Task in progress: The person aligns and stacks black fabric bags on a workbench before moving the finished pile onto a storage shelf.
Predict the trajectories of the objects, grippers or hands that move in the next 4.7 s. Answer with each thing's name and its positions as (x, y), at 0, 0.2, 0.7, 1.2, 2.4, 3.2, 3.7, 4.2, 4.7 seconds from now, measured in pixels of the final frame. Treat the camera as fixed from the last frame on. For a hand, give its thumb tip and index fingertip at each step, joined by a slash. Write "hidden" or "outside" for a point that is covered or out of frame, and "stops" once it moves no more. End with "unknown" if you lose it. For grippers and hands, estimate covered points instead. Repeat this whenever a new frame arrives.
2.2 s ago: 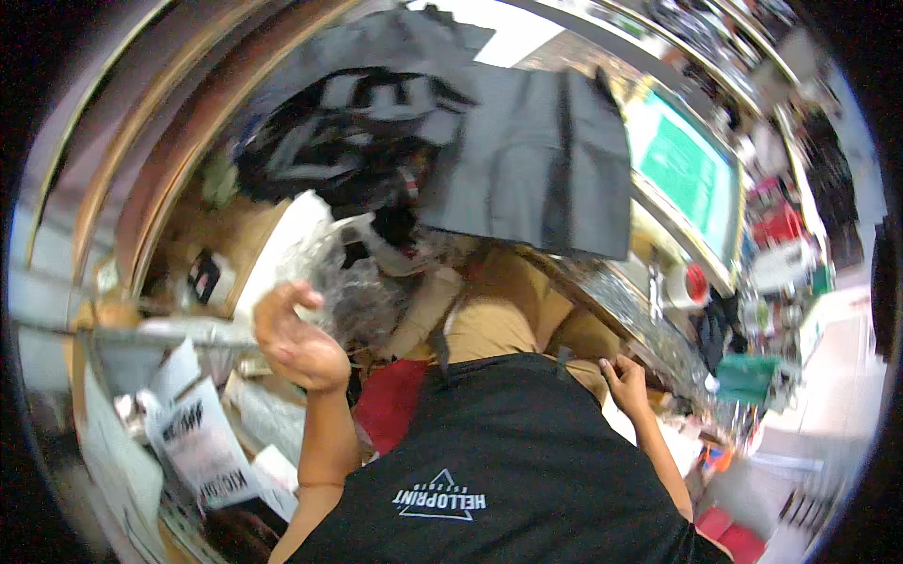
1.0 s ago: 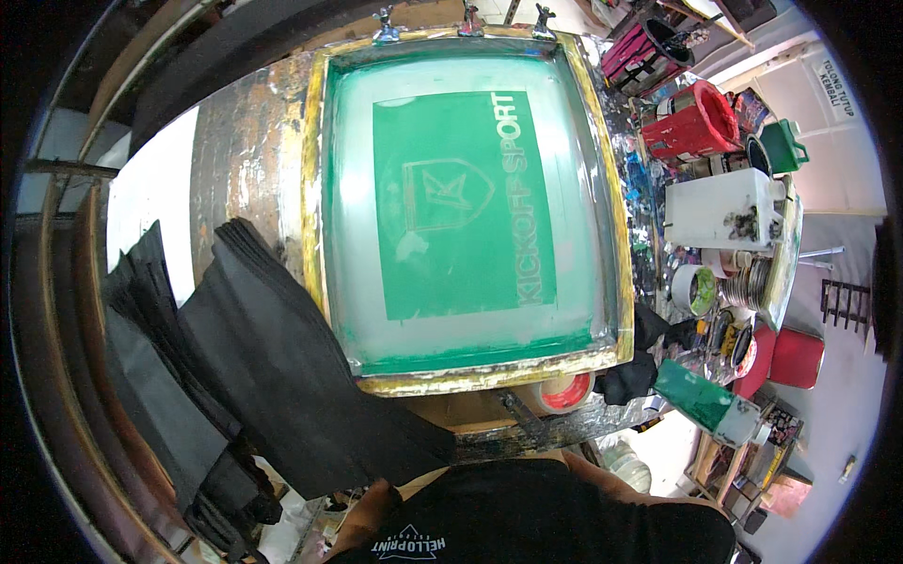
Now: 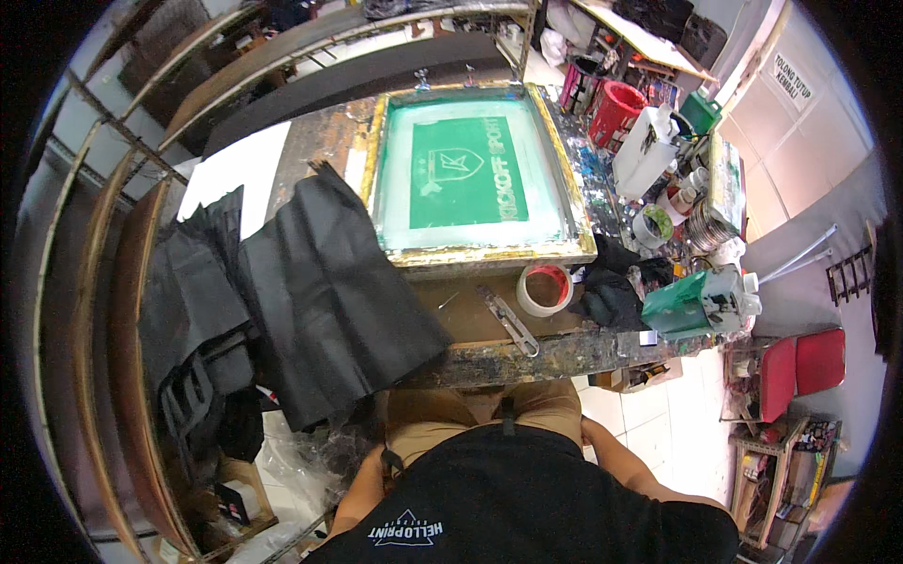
black fabric tote bag: (336, 299) (336, 299) (336, 299) (336, 299) (326, 279) (339, 295) (335, 293) (331, 292) (316, 280)
left hand: (380, 430)/(386, 436) (381, 421)/(380, 419) (370, 398)/(352, 386) (351, 378)/(350, 366) (337, 381)/(342, 375) (340, 386)/(348, 390) (348, 381)/(351, 383) (349, 379)/(367, 386) (366, 395)/(362, 391)
right hand: (561, 413)/(557, 416) (562, 410)/(565, 408) (502, 418)/(509, 399) (425, 418)/(421, 400) (338, 341)/(341, 334) (364, 385)/(365, 378) (374, 376)/(377, 373) (362, 372)/(363, 366) (311, 322)/(309, 311)

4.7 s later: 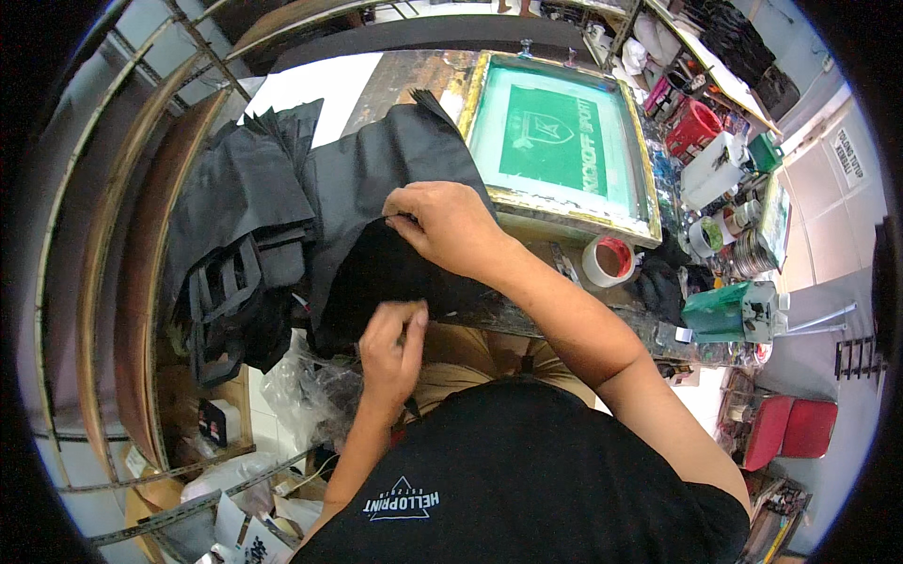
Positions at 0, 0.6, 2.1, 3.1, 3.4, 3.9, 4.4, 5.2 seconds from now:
black fabric tote bag: (388, 197) (395, 198) (393, 228) (390, 217) (374, 234) (234, 181) (214, 215) (229, 216)
left hand: (425, 315)/(417, 313) (408, 246)/(406, 235) (315, 350)/(317, 356) (367, 294)/(373, 316) (341, 303)/(335, 294) (103, 235)/(115, 230) (179, 289)/(184, 296) (406, 344)/(401, 345)
right hand: (397, 223)/(397, 213) (395, 271)/(396, 264) (417, 344)/(414, 318) (435, 373)/(413, 334) (439, 413)/(412, 379) (453, 416)/(443, 394) (439, 385)/(433, 372) (426, 319)/(428, 312)

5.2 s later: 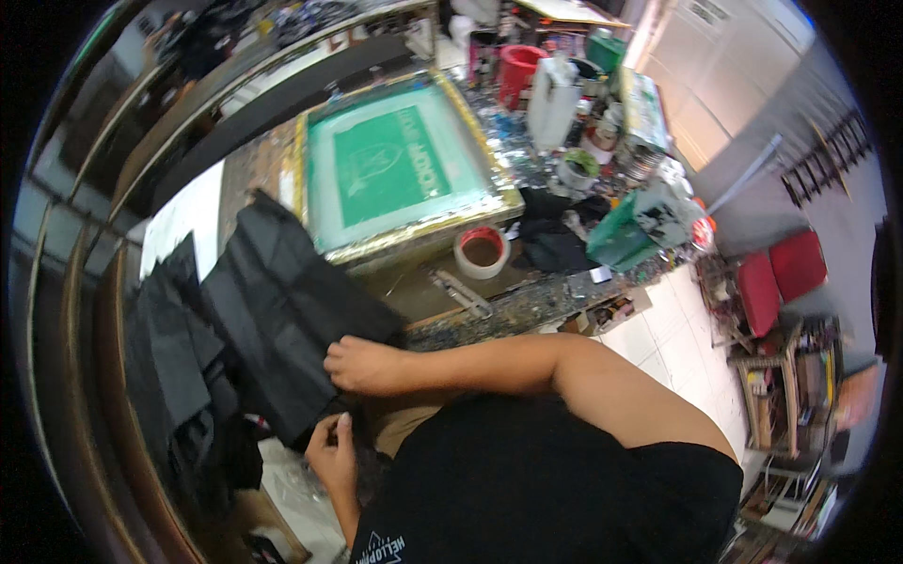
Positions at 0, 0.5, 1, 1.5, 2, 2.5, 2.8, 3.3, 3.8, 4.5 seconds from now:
black fabric tote bag: (289, 317) (276, 318) (267, 305) (274, 304) (273, 309) (267, 303) (253, 317) (276, 329) (282, 326) (291, 322)
left hand: (343, 417)/(341, 418) (341, 397)/(338, 392) (314, 343)/(286, 333) (305, 331)/(283, 327) (302, 317)/(286, 318) (293, 315)/(287, 319) (340, 373)/(338, 372) (396, 472)/(419, 432) (281, 439)/(290, 443) (295, 416)/(280, 403)
right hand: (352, 386)/(352, 379) (321, 352)/(326, 346) (307, 360)/(310, 353) (307, 353)/(309, 348) (309, 347)/(312, 341) (308, 339)/(312, 336) (287, 324)/(288, 318) (324, 351)/(315, 346) (362, 401)/(335, 369) (375, 426)/(350, 386)

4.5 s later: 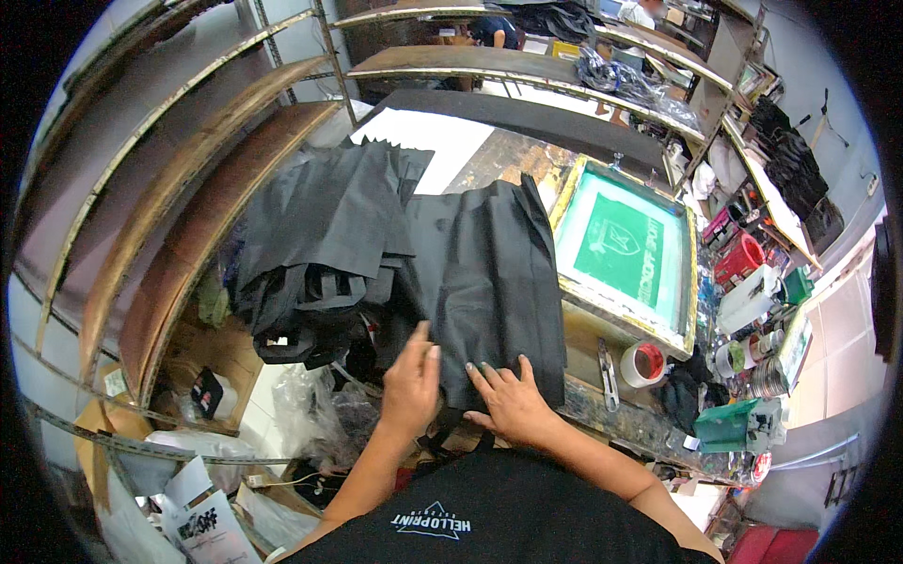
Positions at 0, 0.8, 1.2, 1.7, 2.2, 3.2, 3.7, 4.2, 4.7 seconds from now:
black fabric tote bag: (477, 289) (306, 234) (319, 222) stops
black fabric tote bag: hidden (477, 281) (477, 281) (477, 281) (477, 281) (472, 270) (473, 272) (477, 262) (482, 275)
left hand: (439, 354)/(433, 335) (186, 210)/(189, 213) (219, 283)/(216, 288) (444, 382)/(435, 379) (415, 362)/(421, 372) (443, 360)/(445, 365) (440, 338)/(451, 351) (459, 327)/(470, 325) (468, 333)/(468, 346)
right hand: (468, 415)/(479, 372) (478, 407)/(488, 333) (502, 396)/(504, 358) (482, 373)/(482, 365) (477, 374)/(475, 354) (482, 336)/(482, 332) (478, 327)/(484, 323) (484, 309)/(492, 309) (491, 346)/(493, 341)

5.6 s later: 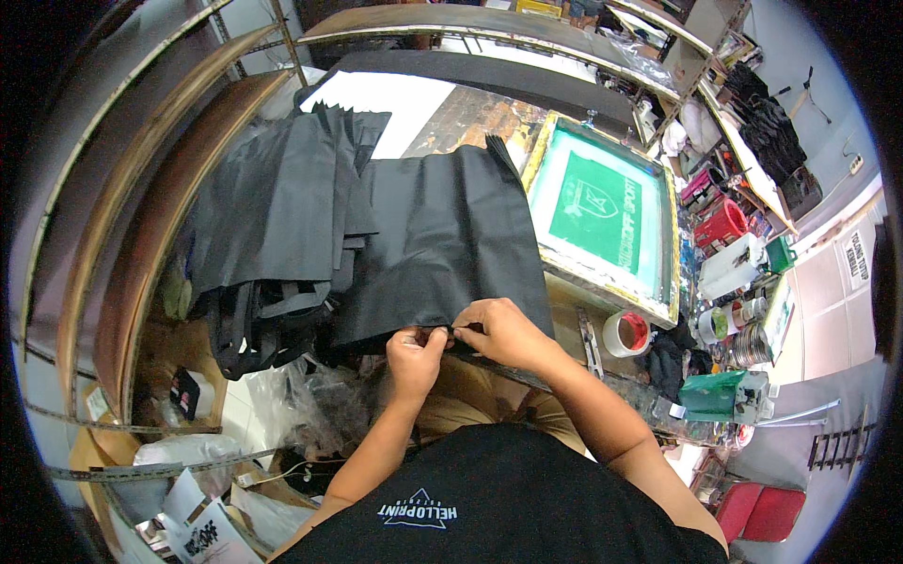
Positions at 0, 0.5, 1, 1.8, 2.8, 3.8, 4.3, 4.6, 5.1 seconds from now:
black fabric tote bag: (444, 247) (441, 250) (443, 250) (436, 252) (436, 244) (440, 238) (456, 265) (448, 270) (439, 272)
left hand: (443, 325)/(443, 334) (442, 329)/(445, 336) (448, 332)/(447, 340) (465, 346)/(472, 348) (463, 366)/(455, 362) (424, 282)/(426, 265) (417, 425)/(429, 440) (371, 402)/(376, 409) (361, 365)/(359, 366)
right hand: (460, 334)/(461, 328) (458, 333)/(458, 329) (456, 332)/(455, 329) (472, 257)/(471, 249) (478, 211)/(482, 205) (457, 270)/(459, 260) (447, 366)/(448, 353) (439, 378)/(435, 359) (433, 352)/(437, 307)

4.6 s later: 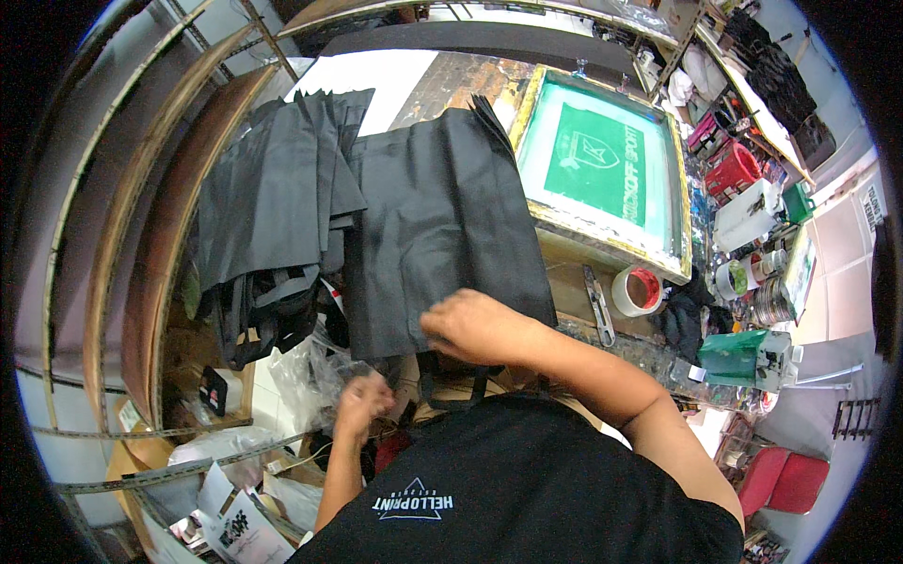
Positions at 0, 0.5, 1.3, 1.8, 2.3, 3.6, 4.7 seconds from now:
black fabric tote bag: (444, 237) (438, 240) (338, 207) (258, 210) stops
left hand: (379, 378)/(386, 385) (363, 342)/(362, 343) (180, 230)/(187, 226) (168, 289)/(159, 297) (223, 382)/(232, 366) (440, 308)/(438, 325) (441, 309)/(438, 334)
right hand: (439, 349)/(434, 329) (433, 323)/(434, 276) (451, 295)/(450, 230) (464, 321)/(460, 285) (472, 319)/(469, 314) (451, 308)/(456, 302) (456, 306)/(456, 304)

